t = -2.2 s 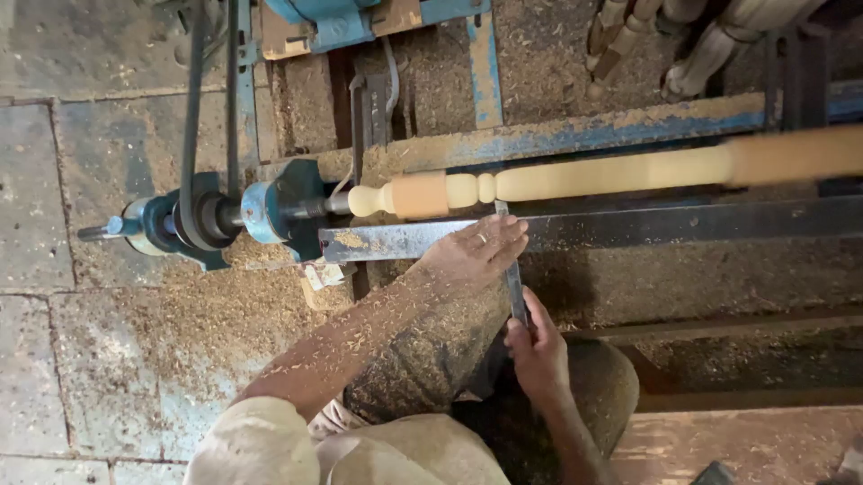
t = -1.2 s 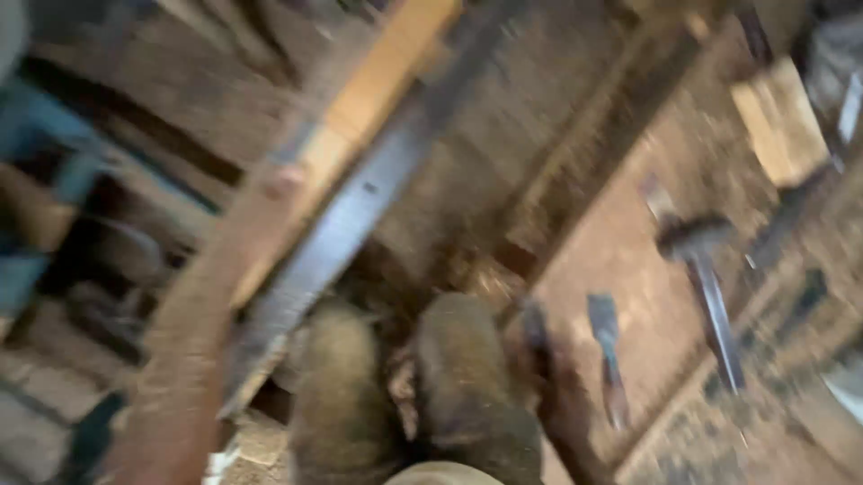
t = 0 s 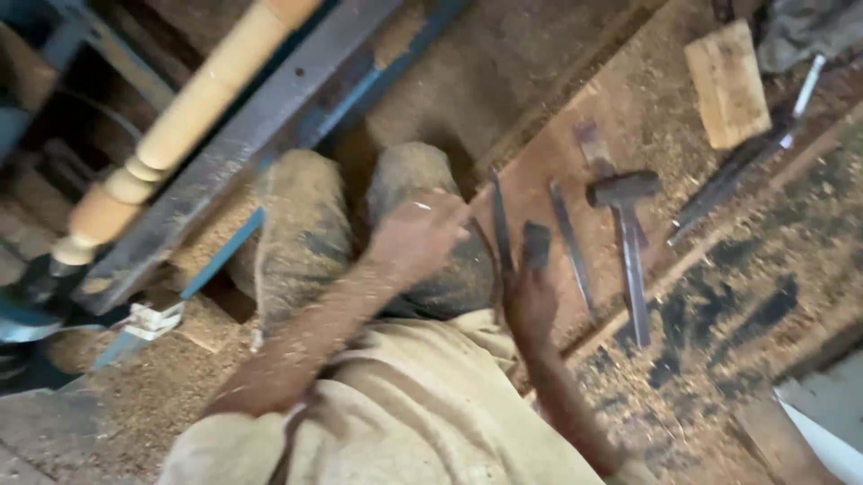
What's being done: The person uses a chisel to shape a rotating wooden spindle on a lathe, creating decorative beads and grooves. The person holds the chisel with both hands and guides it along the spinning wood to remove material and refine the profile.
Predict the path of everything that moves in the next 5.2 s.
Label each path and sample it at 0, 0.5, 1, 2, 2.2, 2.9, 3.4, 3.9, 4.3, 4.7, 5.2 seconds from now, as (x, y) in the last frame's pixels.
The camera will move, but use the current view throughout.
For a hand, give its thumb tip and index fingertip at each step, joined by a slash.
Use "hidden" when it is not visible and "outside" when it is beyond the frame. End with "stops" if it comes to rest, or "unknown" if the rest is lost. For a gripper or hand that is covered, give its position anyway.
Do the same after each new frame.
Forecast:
long chisel with pointed end: (503, 249) (504, 228) (325, 123) (319, 129) (320, 122) (322, 114) (327, 121) (328, 115) (322, 118) (316, 120) (317, 124)
left hand: (459, 234)/(459, 216) (383, 173)/(382, 138) (308, 115)/(315, 67) (305, 109)/(307, 69) (305, 114)/(308, 73) (300, 110)/(307, 65) (310, 110)/(308, 69) (311, 109)/(310, 71) (308, 108)/(305, 69) stops
right hand: (528, 278)/(533, 267) (521, 238)/(532, 225) (402, 186)/(398, 169) (392, 199)/(394, 168) (399, 192)/(396, 155) (404, 186)/(397, 147) (407, 180)/(397, 151) (411, 172)/(400, 140) (402, 177)/(391, 148) (393, 179)/(384, 150) (393, 178)/(385, 150)

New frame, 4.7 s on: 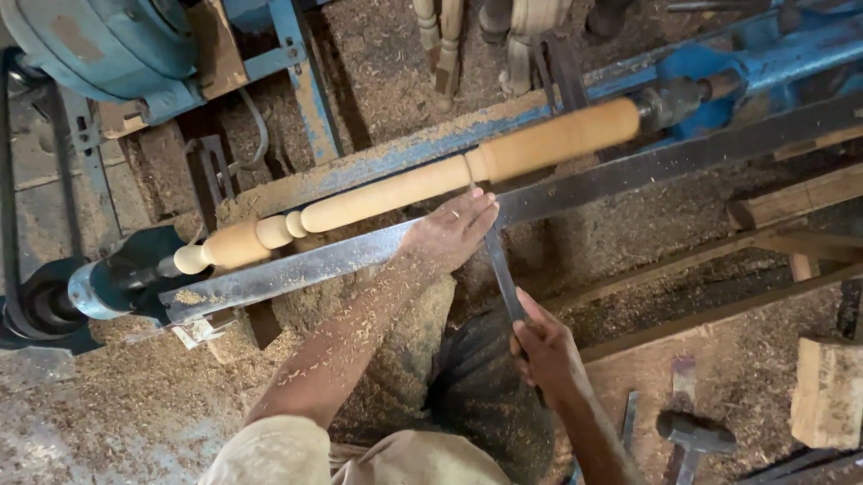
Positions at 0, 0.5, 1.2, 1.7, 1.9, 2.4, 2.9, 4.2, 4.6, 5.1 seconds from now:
left hand: (473, 232)/(491, 208) (469, 234)/(490, 204) (474, 233)/(486, 212) (484, 240)/(486, 212) (484, 241)/(482, 214) (477, 236)/(480, 213) (470, 237)/(488, 210) (470, 233)/(485, 208) (472, 236)/(484, 206) (451, 240)/(484, 213)
right hand: (517, 327)/(516, 291) (519, 327)/(517, 292) (532, 330)/(528, 291) (516, 336)/(518, 295) (500, 337)/(501, 301) (516, 330)/(516, 289) (529, 324)/(527, 286) (507, 331)/(510, 294) (503, 324)/(505, 288) (515, 330)/(512, 295)

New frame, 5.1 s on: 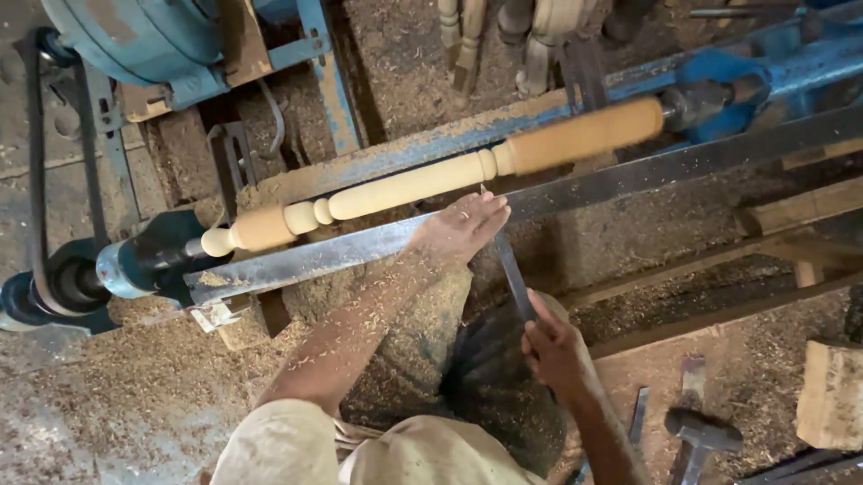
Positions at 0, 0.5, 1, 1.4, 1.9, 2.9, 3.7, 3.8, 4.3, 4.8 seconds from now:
long chisel with pointed end: (515, 280) (508, 278) (503, 280) (504, 280) (507, 283) (499, 284) (481, 291) (480, 291) (520, 275) (509, 281)
left hand: (470, 237)/(503, 211) (483, 232)/(501, 208) (473, 233)/(501, 208) (477, 231)/(500, 204) (471, 229)/(496, 207) (469, 241)/(488, 215) stops
right hand: (529, 327)/(527, 294) (522, 328)/(521, 295) (512, 328)/(515, 293) (511, 327)/(514, 291) (518, 326)/(519, 292) (511, 328)/(511, 296) (483, 329)/(486, 297) (478, 325)/(485, 295) (543, 312)/(535, 275) (524, 320)/(518, 292)

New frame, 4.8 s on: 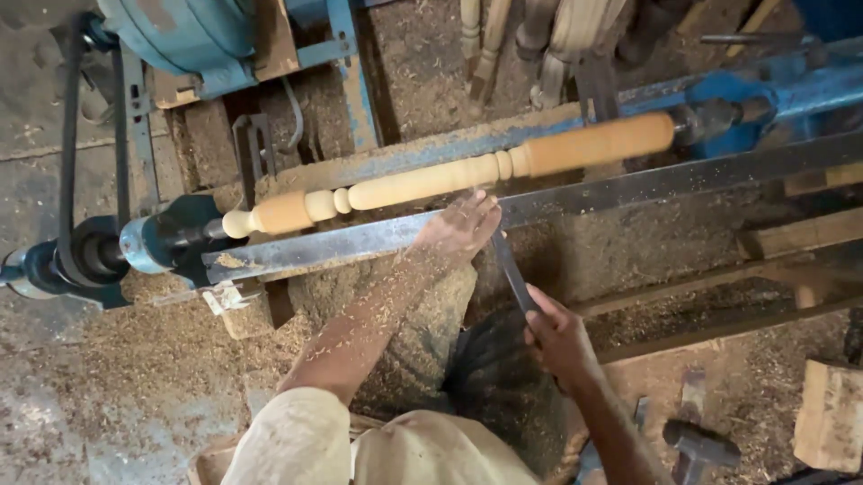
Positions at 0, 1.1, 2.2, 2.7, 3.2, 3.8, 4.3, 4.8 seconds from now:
long chisel with pointed end: (515, 279) (494, 284) (583, 264) (499, 283) (510, 280) (506, 280) (486, 280) (517, 274)
left hand: (483, 232)/(492, 212) (502, 238)/(499, 210) (562, 301)/(551, 302) (476, 246)/(504, 224) (469, 246)/(499, 223) (464, 246)/(481, 223) (466, 243)/(487, 223) (475, 246)/(484, 223)
right hand: (528, 318)/(523, 291) (492, 323)/(498, 292) (553, 340)/(558, 308) (503, 326)/(497, 315) (525, 326)/(524, 294) (522, 320)/(518, 289) (490, 328)/(495, 297) (542, 313)/(534, 280)

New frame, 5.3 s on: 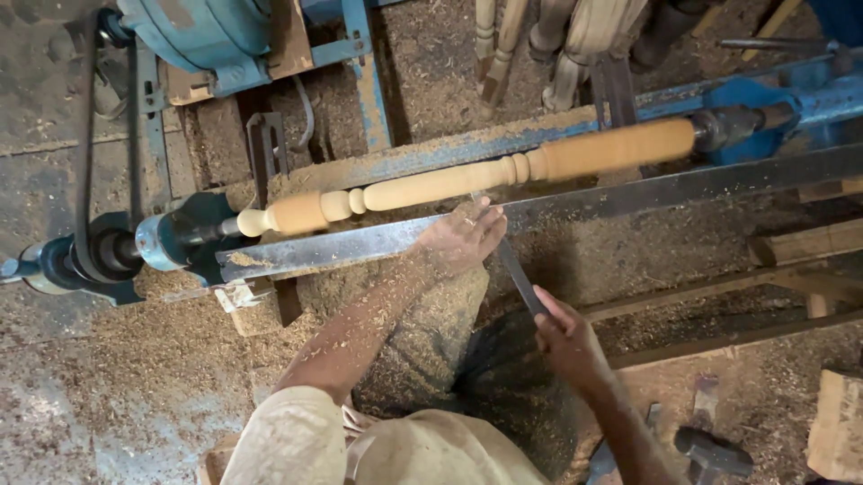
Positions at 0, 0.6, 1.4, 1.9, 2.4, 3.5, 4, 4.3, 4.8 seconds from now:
long chisel with pointed end: (519, 278) (499, 277) (533, 271) (518, 277) (507, 281) (506, 274) (500, 273) (506, 274) (522, 270)
left hand: (485, 243)/(498, 221) (481, 244)/(502, 221) (490, 237)/(498, 217) (488, 239)/(502, 219) (481, 240)/(504, 218) (484, 239)/(498, 208) (489, 241)/(510, 206) (491, 239)/(510, 207) (491, 236)/(499, 206)
right hand: (538, 322)/(535, 290) (503, 325)/(507, 296) (561, 307)/(550, 276) (536, 319)/(533, 287) (515, 327)/(516, 297) (517, 319)/(517, 291) (500, 318)/(506, 291) (508, 315)/(511, 289) (544, 311)/(538, 280)

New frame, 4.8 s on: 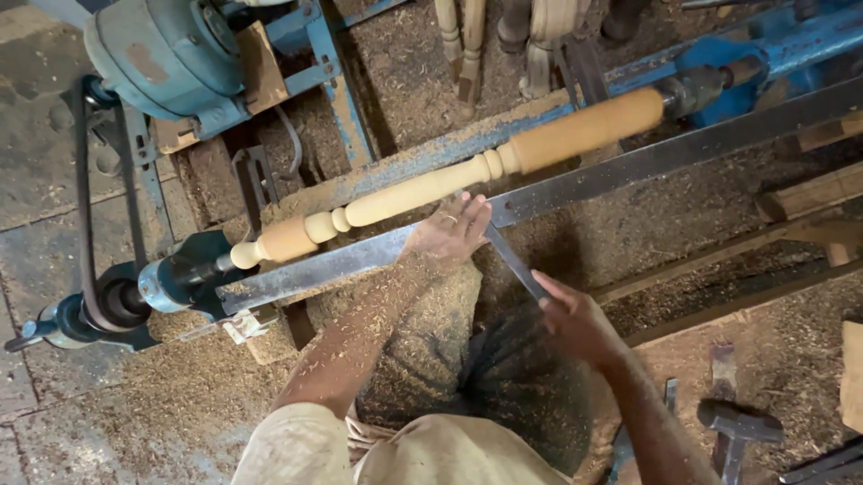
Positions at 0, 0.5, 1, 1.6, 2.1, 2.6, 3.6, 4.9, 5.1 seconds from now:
long chisel with pointed end: (518, 267) (502, 272) (501, 272) (508, 272) (516, 270) (494, 282) (499, 281) stops
left hand: (483, 237)/(485, 206) (483, 245)/(491, 203) (486, 246)/(500, 204) (486, 245)/(492, 206) (490, 244)/(489, 208) (452, 247)/(465, 222) (457, 249)/(465, 223) (468, 254)/(465, 220) (467, 255)/(465, 222)
right hand: (545, 305)/(536, 274) (513, 317)/(512, 288) (504, 319)/(508, 288) (520, 316)/(519, 286) (538, 309)/(530, 275) (517, 324)/(512, 294) (519, 322)/(514, 292) (523, 320)/(519, 288) (531, 312)/(527, 283)

